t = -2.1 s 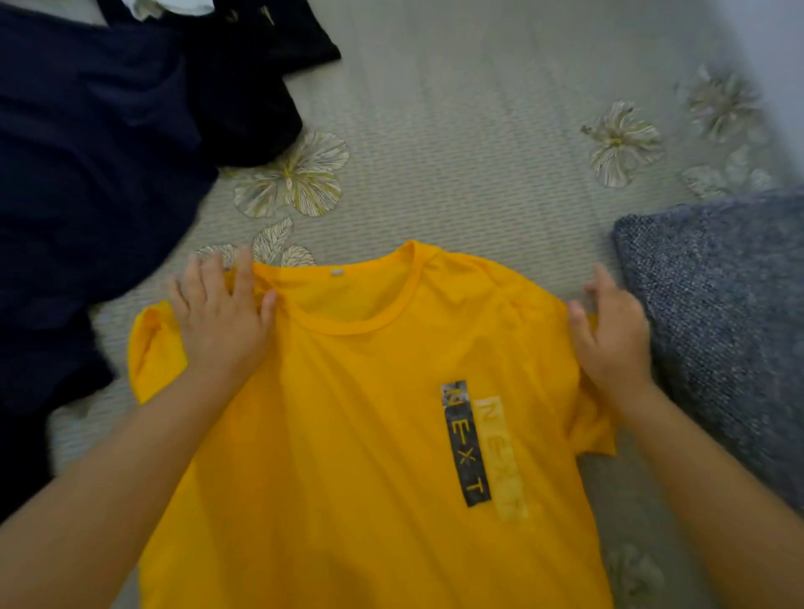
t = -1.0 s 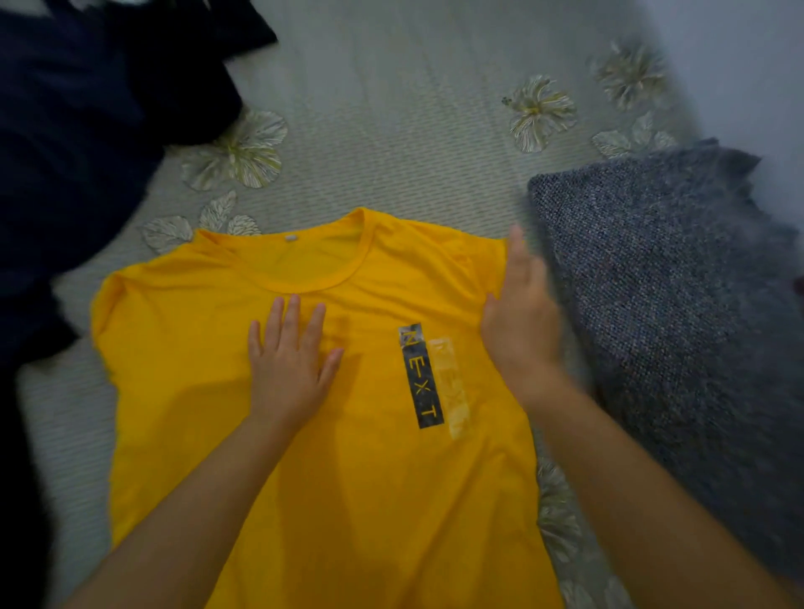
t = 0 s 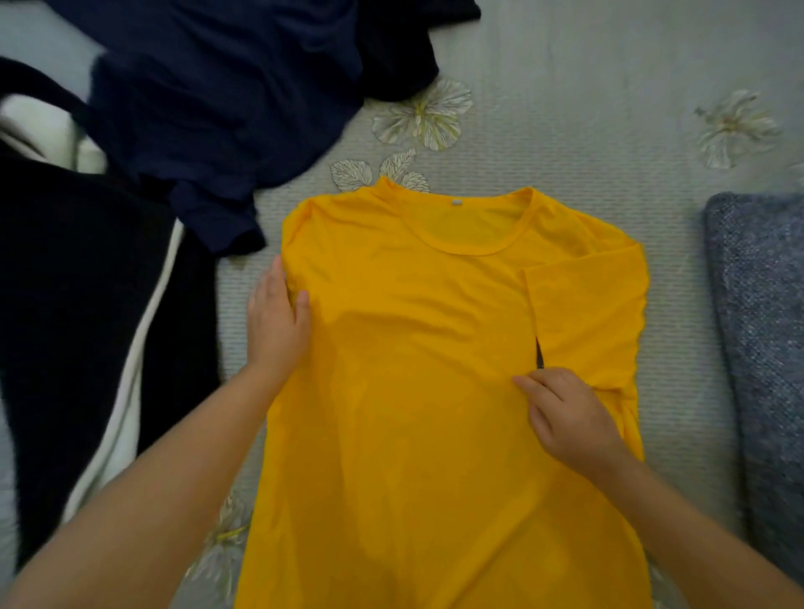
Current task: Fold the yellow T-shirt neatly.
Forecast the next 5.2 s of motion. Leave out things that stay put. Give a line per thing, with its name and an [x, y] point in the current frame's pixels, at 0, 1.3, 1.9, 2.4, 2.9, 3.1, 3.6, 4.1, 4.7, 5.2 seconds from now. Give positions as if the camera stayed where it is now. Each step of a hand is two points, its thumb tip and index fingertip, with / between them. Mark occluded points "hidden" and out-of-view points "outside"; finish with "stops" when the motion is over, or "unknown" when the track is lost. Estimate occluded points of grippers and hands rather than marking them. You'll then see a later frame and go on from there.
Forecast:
yellow T-shirt: [446, 433] [450, 407] [449, 420] [454, 429] [459, 420] [448, 418] [406, 415] [426, 426] [399, 415] [378, 403]
left hand: [304, 287]/[276, 255] [281, 272]/[283, 218] [252, 247]/[232, 197] [275, 236]/[282, 185] [341, 336]/[316, 299] [310, 359]/[308, 316] [296, 358]/[312, 326] [326, 418]/[359, 394] [277, 348]/[271, 325] [285, 354]/[278, 326]
right hand: [527, 386]/[516, 367] [477, 309]/[485, 278] [475, 313]/[488, 290] [491, 316]/[506, 284] [451, 341]/[462, 317] [365, 290]/[400, 240] [418, 323]/[389, 317] [456, 356]/[462, 363] [316, 212]/[310, 191] [332, 227]/[329, 207]

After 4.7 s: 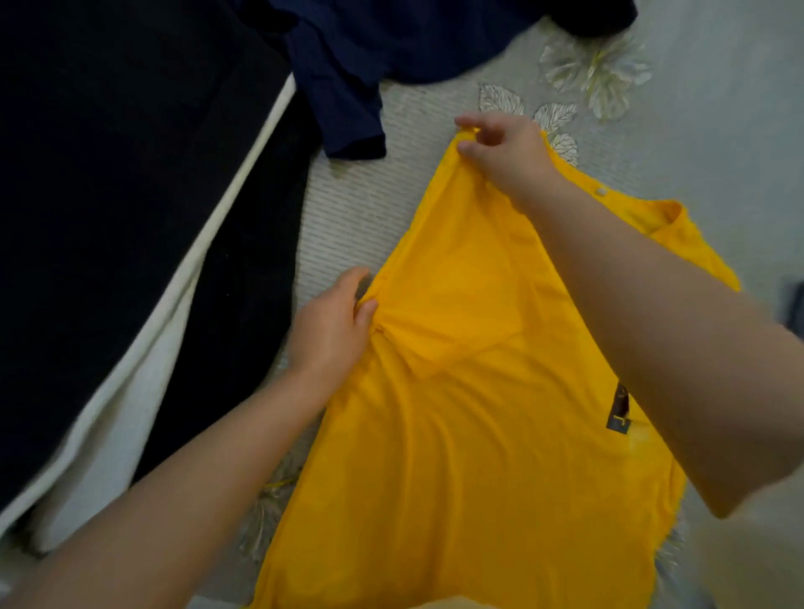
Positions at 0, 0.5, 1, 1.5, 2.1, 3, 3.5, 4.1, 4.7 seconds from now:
yellow T-shirt: [496, 408] [483, 392] [505, 435] [522, 480] [512, 558] [606, 493] [544, 353] [553, 327] [565, 342]
left hand: [370, 293]/[362, 261] [390, 307]/[380, 269] [356, 425]/[322, 370] outside/[253, 566] outside [344, 367]/[277, 297] [362, 141]/[381, 147] [451, 222]/[426, 178] [351, 346]/[307, 318]
right hand: [459, 142]/[455, 110] [477, 169]/[474, 141] [622, 528]/[648, 497] outside outside outside [741, 306]/[721, 306] [693, 326]/[694, 305] [693, 450]/[708, 447]

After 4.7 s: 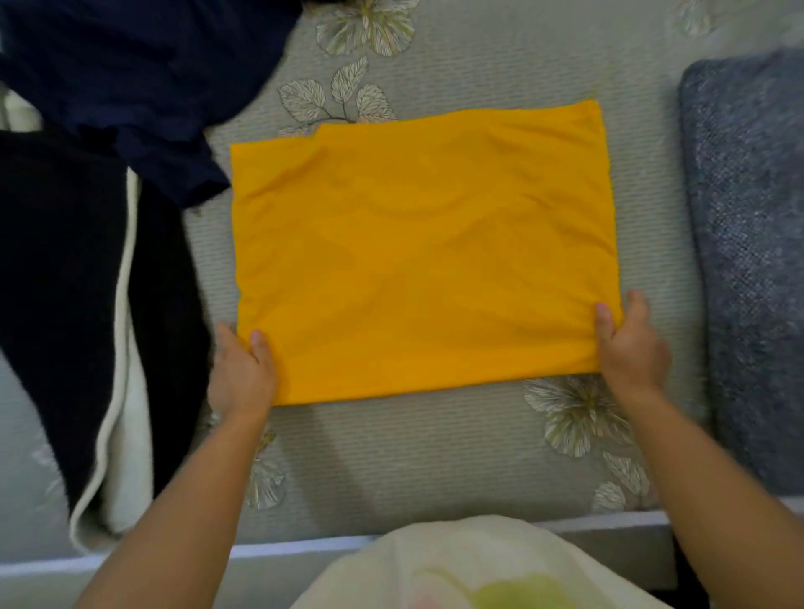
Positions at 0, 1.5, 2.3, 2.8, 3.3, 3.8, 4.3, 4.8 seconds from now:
yellow T-shirt: [427, 257] [675, 374] [343, 403] [302, 370] [294, 370] [371, 418] [379, 437] [415, 458]
left hand: [255, 334]/[223, 327] [612, 299]/[616, 251] [314, 316]/[341, 274] [248, 315]/[257, 276] [297, 317]/[298, 280] [321, 383]/[307, 355] [348, 373]/[342, 298] [364, 388]/[368, 301]
right hand: [596, 300]/[629, 292] [626, 363]/[655, 355] [301, 447]/[322, 418] [235, 475]/[252, 450] [366, 440]/[415, 431] [520, 459]/[570, 460] [450, 444]/[495, 413] [466, 460]/[558, 441]

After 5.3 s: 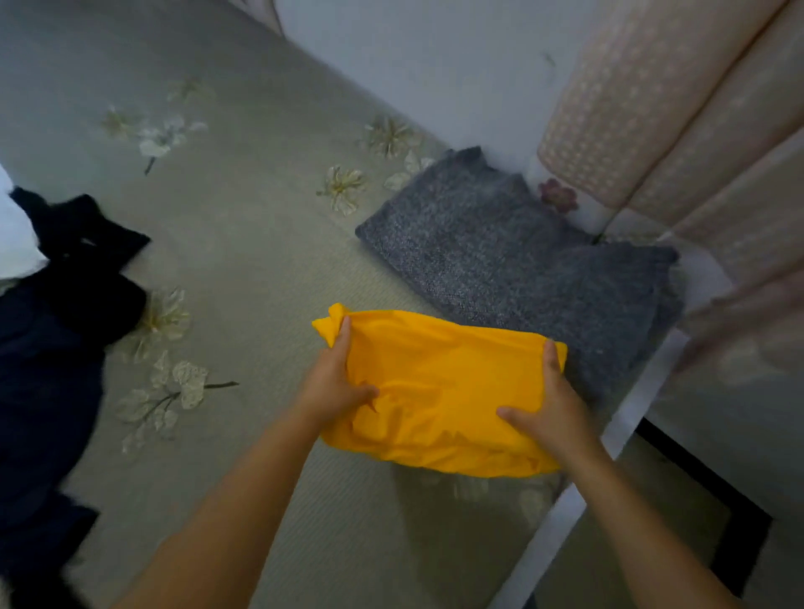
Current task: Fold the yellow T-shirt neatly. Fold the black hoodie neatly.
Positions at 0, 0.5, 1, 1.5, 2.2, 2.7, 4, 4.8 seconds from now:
yellow T-shirt: [446, 393] [525, 227] [528, 233] [523, 249] stops
black hoodie with cream hood: [44, 594] [44, 594] [44, 594] [44, 594] [44, 594] [44, 594] outside outside
left hand: [379, 386]/[342, 310] [465, 195]/[454, 139] [452, 270]/[438, 244] outside unknown
right hand: [495, 403]/[550, 330] [577, 267]/[639, 237] [572, 306]/[598, 287] [332, 558]/[332, 493] outside outside outside outside

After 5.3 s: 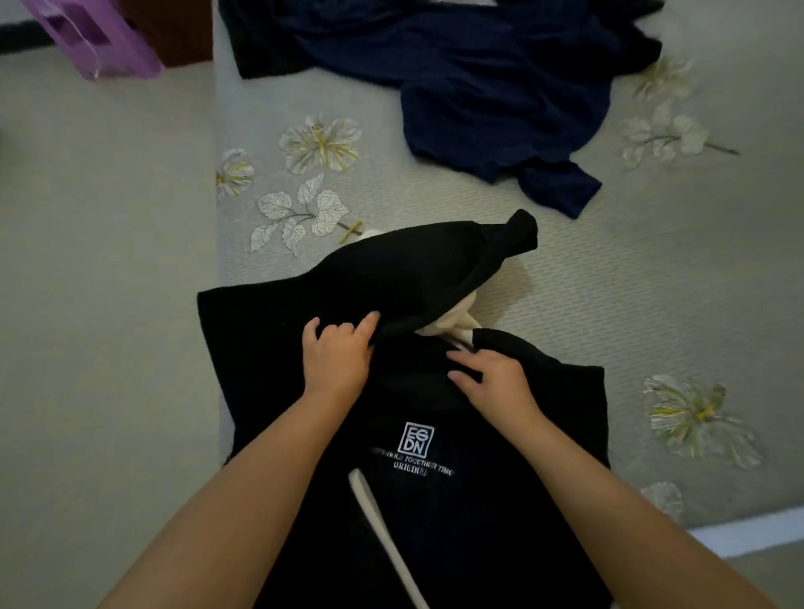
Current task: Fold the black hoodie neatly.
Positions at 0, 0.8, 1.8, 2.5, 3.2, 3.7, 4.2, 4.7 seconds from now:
black hoodie with cream hood: [421, 471] [422, 447] [450, 554] hidden [667, 432] [548, 419] [540, 288] [517, 349]
left hand: [373, 335]/[372, 297] [344, 304]/[336, 273] [103, 141]/[176, 127] unknown
right hand: [448, 368]/[448, 344] [493, 306]/[520, 257] [803, 242]/[746, 141] unknown

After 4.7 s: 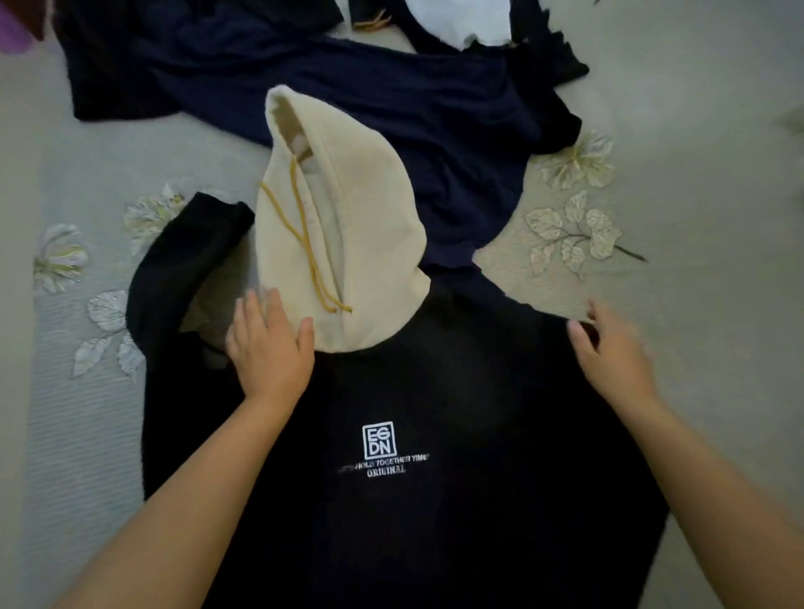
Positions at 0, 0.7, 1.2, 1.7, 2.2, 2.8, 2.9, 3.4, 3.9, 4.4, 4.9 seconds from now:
black hoodie with cream hood: [402, 490] [448, 498] [444, 517] [685, 531] [544, 472] [551, 548] [543, 567] [398, 537] [382, 518] [395, 474] [328, 499]
left hand: [302, 317]/[268, 293] [475, 380]/[463, 336] [598, 441]/[572, 394] [757, 407]/[693, 352] [730, 425]/[682, 372] [591, 426]/[564, 380] [512, 462]/[484, 416] [147, 591]/[116, 537] [195, 374]/[106, 336] [11, 575]/outside outside
right hand: [565, 321]/[588, 304] [719, 363]/[765, 341] [741, 424]/[765, 405] outside outside outside [742, 378]/[766, 337] [265, 571]/[264, 522] [299, 522]/[317, 448] [204, 502]/[245, 440] [183, 498]/[235, 444]

